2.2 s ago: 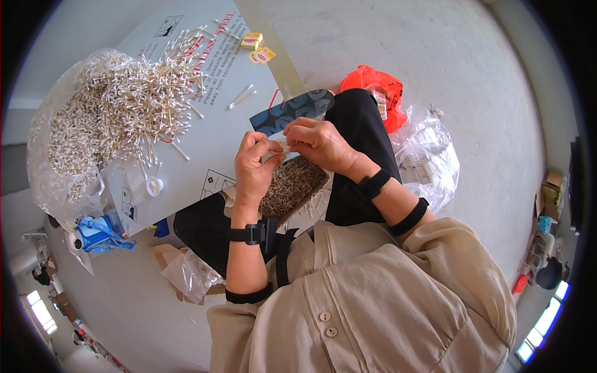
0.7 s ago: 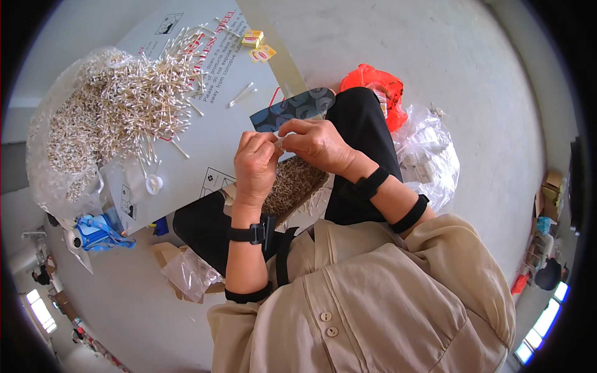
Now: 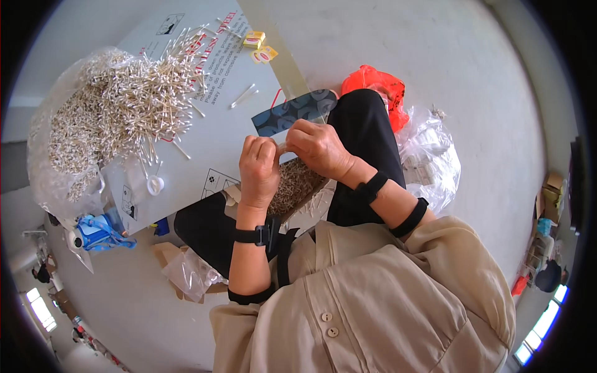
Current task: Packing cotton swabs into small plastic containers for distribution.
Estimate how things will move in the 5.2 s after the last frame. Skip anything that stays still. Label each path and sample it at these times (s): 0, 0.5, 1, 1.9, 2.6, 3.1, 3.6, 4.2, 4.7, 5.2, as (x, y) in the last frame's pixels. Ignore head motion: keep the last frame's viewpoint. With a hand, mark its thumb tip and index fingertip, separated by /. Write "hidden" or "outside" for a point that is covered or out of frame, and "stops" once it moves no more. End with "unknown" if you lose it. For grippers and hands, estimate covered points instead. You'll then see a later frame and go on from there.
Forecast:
clear packet of cotton swabs with yellow label: (283, 147) (283, 148) (280, 149) (283, 147) (282, 138) (282, 147) (284, 149) (280, 146) (274, 157) (277, 162)
left hand: (274, 149)/(274, 151) (271, 156)/(273, 155) (277, 152)/(273, 141) (286, 146)/(279, 143) (273, 146)/(272, 147) (273, 153)/(274, 152) (280, 166)/(279, 167) (290, 158)/(269, 134) (292, 158)/(279, 147) (299, 161)/(285, 150)
right hand: (291, 148)/(297, 145) (295, 148)/(299, 145) (292, 150)/(298, 145) (295, 149)/(297, 144) (292, 141)/(297, 138) (292, 147)/(297, 143) (293, 153)/(301, 142) (291, 158)/(286, 159) (286, 169)/(278, 165) (283, 169)/(280, 167)

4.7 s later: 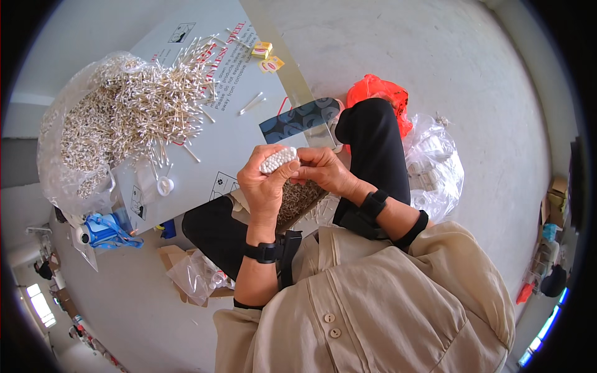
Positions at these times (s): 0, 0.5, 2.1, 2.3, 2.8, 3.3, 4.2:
clear packet of cotton swabs with yellow label: (280, 160) (282, 165) (290, 165) (277, 173) (282, 182) (281, 184) (287, 168)
left hand: (296, 161)/(284, 152) (302, 164)/(290, 154) (294, 177)/(288, 158) (297, 174)/(276, 149) (309, 176)/(295, 162) (307, 177)/(293, 163) (296, 177)/(285, 154)
right hand: (291, 172)/(284, 169) (288, 173)/(285, 171) (291, 179)/(281, 172) stops

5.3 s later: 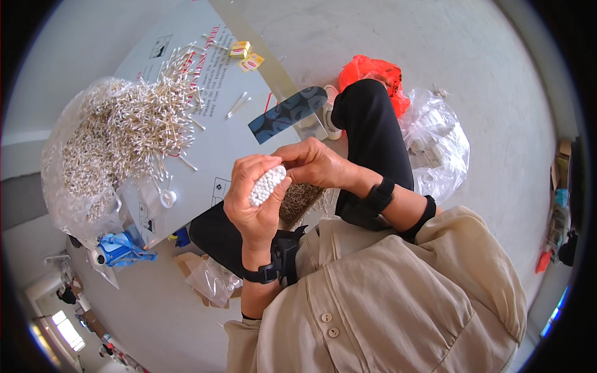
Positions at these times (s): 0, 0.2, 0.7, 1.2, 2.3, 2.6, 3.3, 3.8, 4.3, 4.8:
clear packet of cotton swabs with yellow label: (268, 185) (258, 181) (265, 178) (267, 179) (274, 171) (282, 180) (281, 190) (269, 160) (274, 163) (271, 154)
left hand: (291, 175)/(275, 162) (281, 171)/(265, 163) (285, 176)/(273, 165) (277, 170)/(267, 158) (296, 166)/(282, 150) (308, 173)/(292, 154) (312, 175)/(293, 163) (251, 150)/(257, 145) (284, 167)/(277, 148) (281, 157)/(271, 147)
right hand: (279, 182)/(265, 172) (289, 165)/(276, 150) (287, 164)/(286, 156) (282, 168)/(277, 159) (288, 186)/(283, 180) (287, 177)/(281, 176) (283, 177)/(282, 180) (291, 173)/(288, 178) (291, 174)/(288, 173) (283, 155)/(276, 142)

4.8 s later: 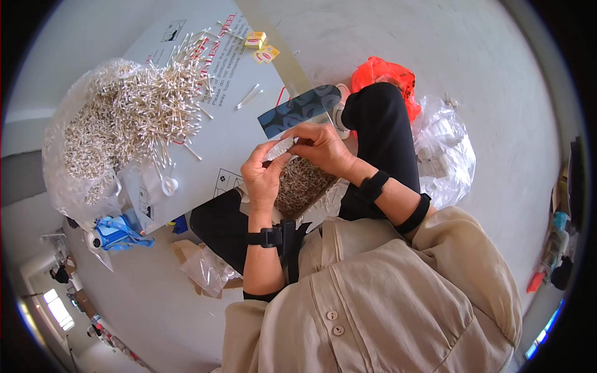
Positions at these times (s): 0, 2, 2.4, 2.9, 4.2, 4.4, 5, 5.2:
clear packet of cotton swabs with yellow label: (279, 150) (271, 154) (269, 155) (273, 155) (288, 186) (292, 189) (278, 152) (277, 147)
left hand: (288, 154)/(280, 143) (282, 154)/(270, 145) (277, 158)/(266, 147) unknown
right hand: (292, 153)/(286, 138) (288, 153)/(285, 147) (288, 156)/(284, 150) (291, 159)/(289, 153) (287, 170)/(290, 164) (295, 168)/(296, 162) (289, 137)/(293, 135) (287, 135)/(289, 136)

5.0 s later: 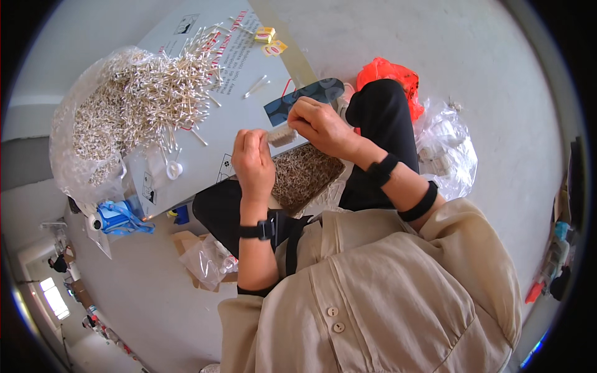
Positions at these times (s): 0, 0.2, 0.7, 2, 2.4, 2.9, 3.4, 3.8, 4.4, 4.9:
clear packet of cotton swabs with yellow label: (282, 137) (281, 134) (282, 135) (285, 138) (285, 128) (282, 129) (277, 128) (273, 140) (269, 137) (269, 137)
left hand: (267, 136)/(266, 136) (268, 133)/(266, 133) (271, 133)/(269, 137) (272, 134)/(267, 134) (290, 141)/(272, 118) (291, 146)/(272, 124) (275, 135)/(274, 135) (278, 142)/(275, 135) (276, 139)/(270, 136) (279, 139)/(269, 135)
right hand: (293, 122)/(297, 121) (291, 124)/(294, 125) (293, 128)/(295, 123) (291, 127)/(294, 122) (304, 113)/(306, 112) (298, 125)/(302, 129) (281, 145)/(287, 142) (288, 153)/(293, 148) (279, 154)/(287, 146) (276, 152)/(280, 143)

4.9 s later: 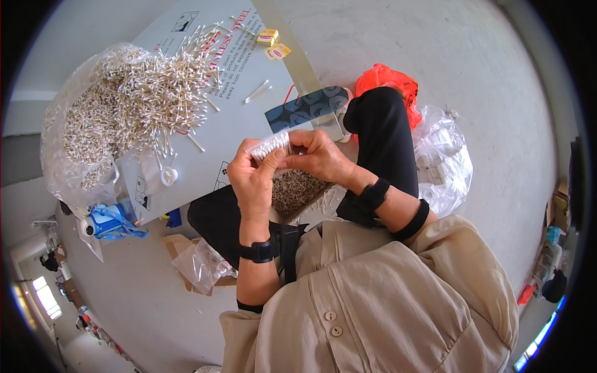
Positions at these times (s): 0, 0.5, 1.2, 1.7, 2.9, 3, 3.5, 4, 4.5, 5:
clear packet of cotton swabs with yellow label: (271, 147) (275, 144) (275, 155) (279, 157) (278, 163) (277, 166) (279, 171) (283, 174) (285, 159) (281, 162)
left hand: (283, 151)/(272, 146) (278, 162)/(275, 155) (287, 163)/(278, 155) (273, 164)/(257, 138) (277, 170)/(282, 149) (273, 169)/(284, 150) (301, 171)/(290, 149) (301, 180)/(284, 159) (266, 171)/(253, 134) (287, 172)/(278, 153)
right hand: (279, 164)/(282, 154) (290, 163)/(284, 152) (290, 171)/(286, 154) (286, 164)/(278, 157) (290, 173)/(284, 154) (289, 173)/(283, 154) (291, 174)/(283, 156) (295, 174)/(287, 157) (291, 162)/(286, 138) (302, 158)/(292, 143)

